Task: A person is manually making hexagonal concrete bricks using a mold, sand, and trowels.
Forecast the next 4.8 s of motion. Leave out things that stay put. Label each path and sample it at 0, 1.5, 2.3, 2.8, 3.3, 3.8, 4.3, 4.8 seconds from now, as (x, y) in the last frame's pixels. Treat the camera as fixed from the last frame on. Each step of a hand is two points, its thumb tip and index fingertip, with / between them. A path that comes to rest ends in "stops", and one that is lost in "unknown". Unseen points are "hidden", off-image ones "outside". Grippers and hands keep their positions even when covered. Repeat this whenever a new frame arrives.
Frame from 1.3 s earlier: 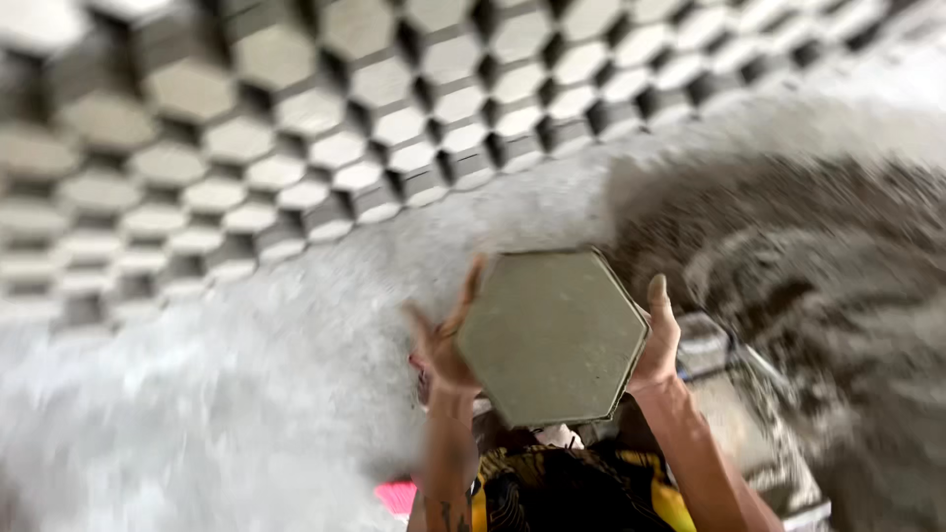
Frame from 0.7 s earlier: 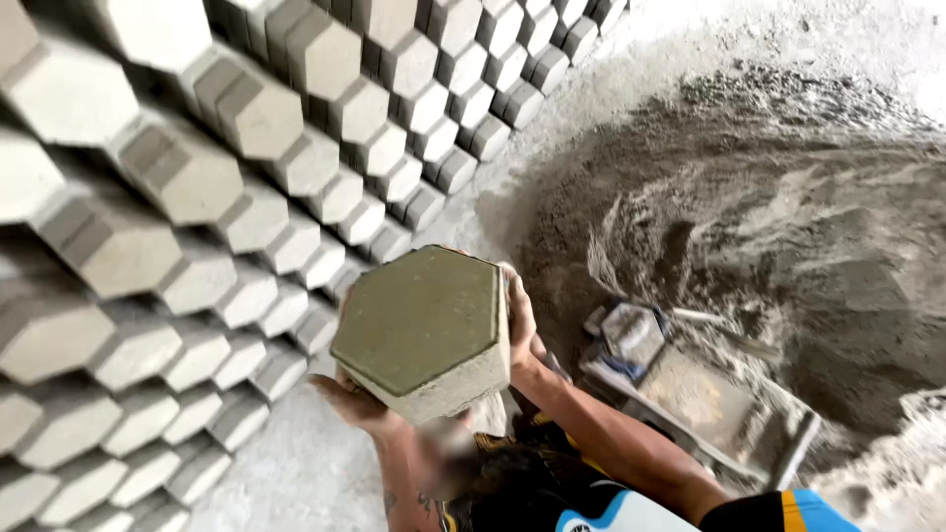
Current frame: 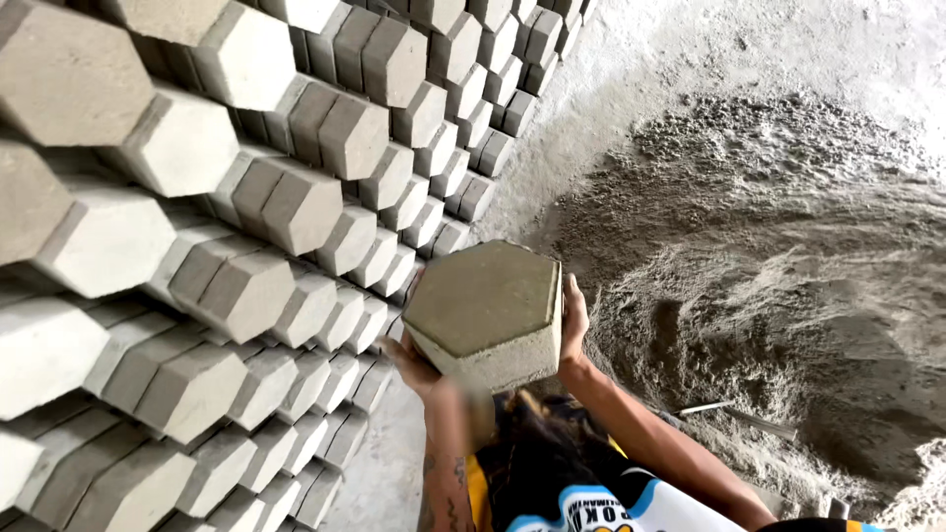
fresh hexagonal concrete brick: (486, 313) (558, 38) (523, 87) (517, 91) (518, 88) (517, 93) (520, 82) (522, 77)
left hand: (377, 323)/(412, 286) (520, 42)/(532, 67) (506, 107)/(506, 116) (504, 105)/(505, 118) (502, 105)/(505, 117) (501, 109)/(505, 120) (518, 92)/(512, 122) (521, 88)/(512, 123)
right hand: (568, 276)/(538, 269) (570, 36)/(561, 45) (533, 70)/(524, 78) (530, 78)/(524, 88) (529, 72)/(523, 84) (530, 78)/(523, 88) (536, 63)/(535, 83) (535, 67)/(529, 87)

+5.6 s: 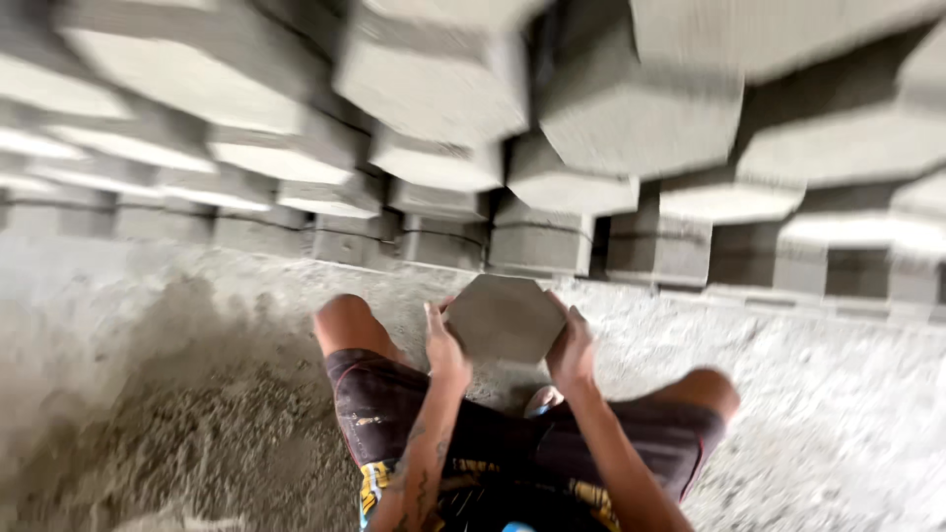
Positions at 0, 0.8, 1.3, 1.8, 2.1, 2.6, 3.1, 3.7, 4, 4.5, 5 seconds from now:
thin hexagonal base plate: (506, 319) outside outside outside outside outside outside outside stops
left hand: (429, 298)/(454, 291) outside outside outside outside outside outside outside outside outside outside

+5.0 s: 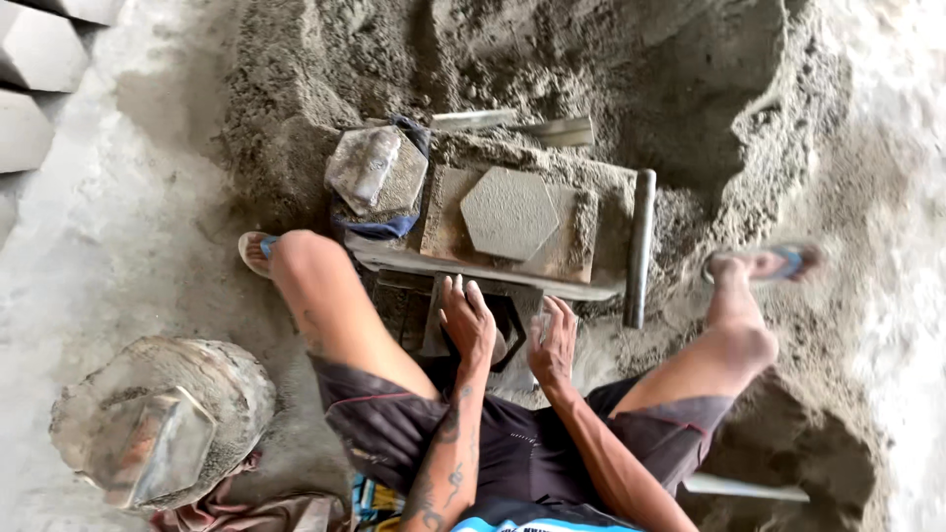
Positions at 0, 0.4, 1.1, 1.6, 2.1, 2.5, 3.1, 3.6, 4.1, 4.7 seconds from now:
thin hexagonal base plate: (508, 214) (519, 210) (534, 201) (522, 205) stops
square metal mold with hexagonal cavity and handles: (491, 331) (491, 331) (491, 331) (491, 331) (485, 338) (510, 272) (518, 217) stops
flat rectangular scraper trowel: (475, 118) (475, 118) (475, 118) (475, 118) (475, 118) (475, 118) (475, 118) (493, 116) (449, 74) (474, 125)
flat rectangular scraper trowel: (550, 133) (550, 133) (550, 133) (550, 133) (550, 133) (550, 133) (550, 133) (552, 129) (581, 81) (564, 138)
left hand: (469, 285)/(456, 277) (511, 199)/(494, 183) (541, 187)/(511, 180) (491, 209)/(478, 207) (411, 294)/(399, 310) (408, 221)/(409, 248) (424, 159)/(427, 189) (487, 118)/(477, 118) (446, 89)/(441, 100) (479, 139)/(475, 149)
right hand: (535, 321)/(543, 298) (504, 265)/(543, 207) (524, 261)/(550, 198) (520, 267)/(553, 229) (567, 334)/(565, 342) (617, 258)/(606, 281) (623, 197)/(611, 214) (567, 132)/(567, 124) (591, 116)/(583, 107) (586, 134)/(578, 129)

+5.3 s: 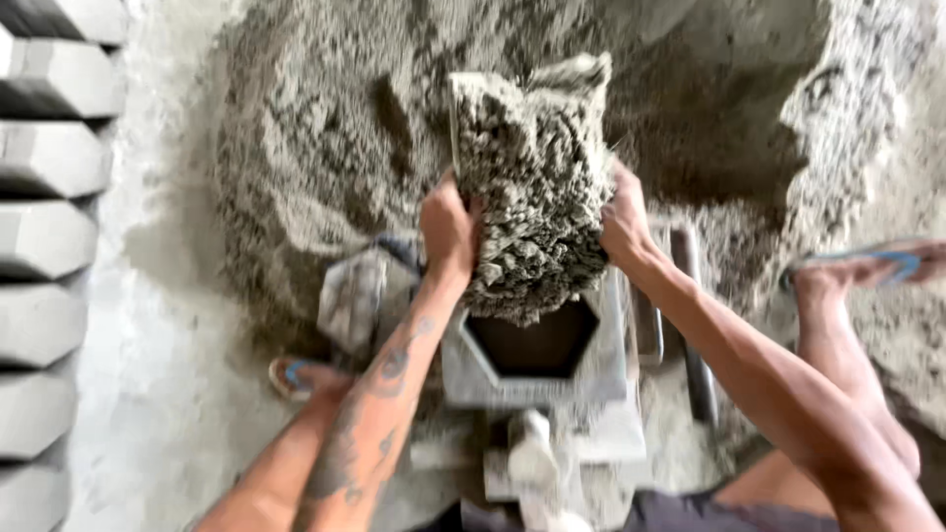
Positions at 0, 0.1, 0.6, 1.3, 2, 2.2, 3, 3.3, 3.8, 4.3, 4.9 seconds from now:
flat rectangular scraper trowel: (457, 148) (461, 183) (496, 264) (448, 308) (435, 288) (505, 283) (487, 279) (533, 290) (447, 343) (454, 345) (448, 294)
flat rectangular scraper trowel: (603, 133) (619, 162) (553, 259) (565, 217) (562, 198) (564, 267) (604, 301) (545, 361) (727, 363) (746, 256) (585, 200)
left hand: (480, 210)/(457, 181) (475, 239)/(455, 204) (489, 295)/(479, 287) (458, 348)/(454, 345) (453, 327)/(447, 314) (489, 321)/(485, 303) (490, 315)/(476, 291) (509, 320)/(520, 288) (448, 342)/(441, 329) (450, 346)/(435, 330) (454, 329)/(453, 334)
right hand: (594, 199)/(587, 163) (597, 239)/(600, 192) (592, 277)/(584, 264) (580, 216)/(571, 206) (591, 249)/(572, 241) (599, 291)/(587, 283) (623, 366)/(615, 350) (588, 348)/(593, 351) (724, 382)/(727, 364) (749, 285)/(749, 270) (589, 191)/(577, 185)

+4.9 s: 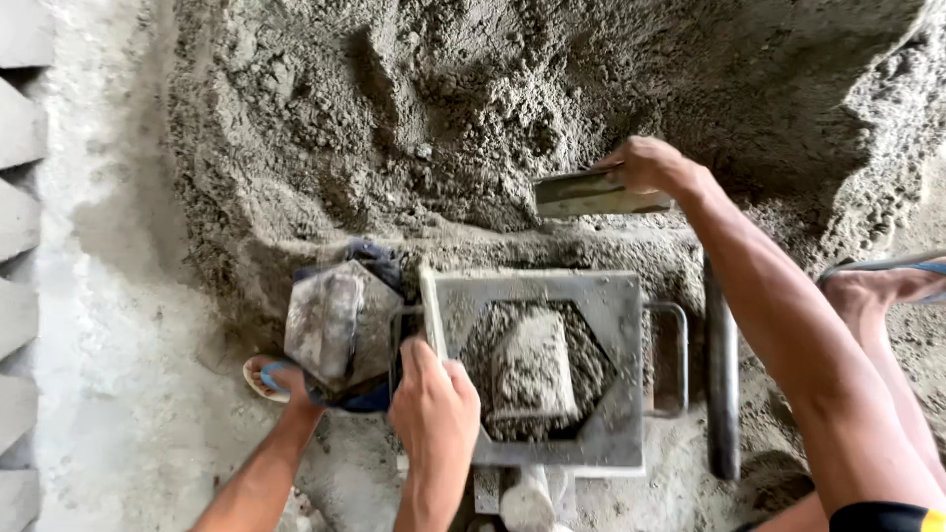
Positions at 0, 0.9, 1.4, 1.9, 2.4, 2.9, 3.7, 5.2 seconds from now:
flat rectangular scraper trowel: (432, 318) (518, 316) (437, 323) (524, 326) (432, 241) (487, 180) (459, 193) (459, 193)
flat rectangular scraper trowel: (599, 194) (581, 273) (597, 306) (567, 440) (522, 295) (545, 185) (584, 186) (584, 186)
left hand: (438, 361)/(437, 365) (489, 359)/(491, 334) (464, 371)/(449, 344) (503, 380)/(517, 344) (423, 292)/(425, 264) (467, 187)/(471, 171) (179, 480)/(140, 387) (439, 422)/(424, 408)
right hand: (604, 180)/(589, 170) (618, 335)/(611, 317) (598, 360)/(577, 334) (617, 417)/(624, 426) (576, 321)/(575, 313) (596, 164)/(595, 165) (256, 323)/(210, 365) (465, 379)/(488, 386)

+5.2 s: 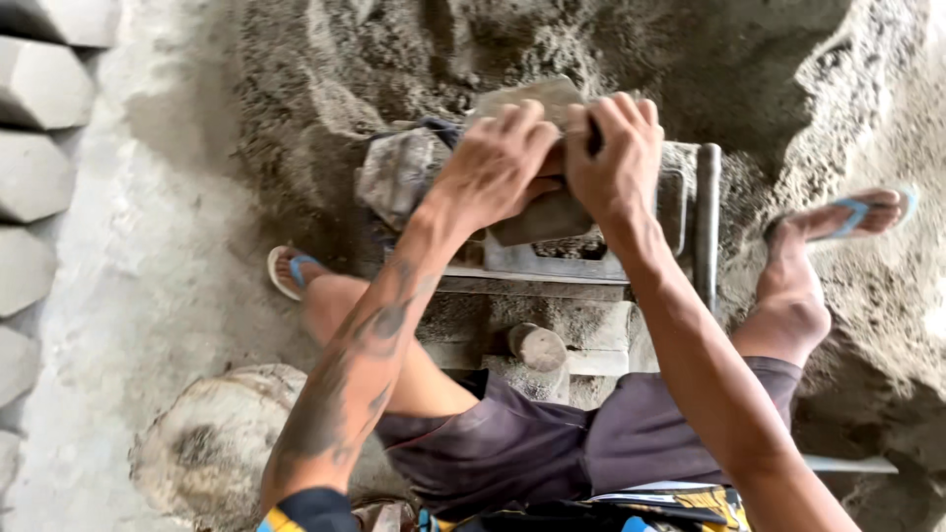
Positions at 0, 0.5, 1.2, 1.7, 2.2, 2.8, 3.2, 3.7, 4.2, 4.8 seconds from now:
hexagonal press lid with rusty handle: (535, 160) (581, 197) (578, 190) (574, 199) (565, 199) (563, 204) (565, 209) (576, 203) (576, 203) (444, 151)
thick metal rod: (705, 229) (705, 229) (705, 229) (729, 232) (658, 171) (619, 200) (597, 218) (687, 247) (665, 246) hidden
left hand: (535, 164)/(531, 146) (575, 203)/(590, 190) (588, 200)/(580, 196) (594, 216)/(584, 190) (553, 238)/(532, 147) (550, 248)/(530, 150) (548, 248)/(527, 151) (593, 229)/(580, 162) (591, 228)/(573, 163) (447, 184)/(423, 151)
right hand: (564, 122)/(572, 140) (618, 173)/(621, 195) (622, 171)/(623, 192) (708, 274)/(713, 285) (645, 274)/(634, 303) (616, 220)/(607, 271) (597, 229)/(588, 275) (686, 249)/(665, 291) (644, 232)/(654, 229) (478, 181)/(462, 132)

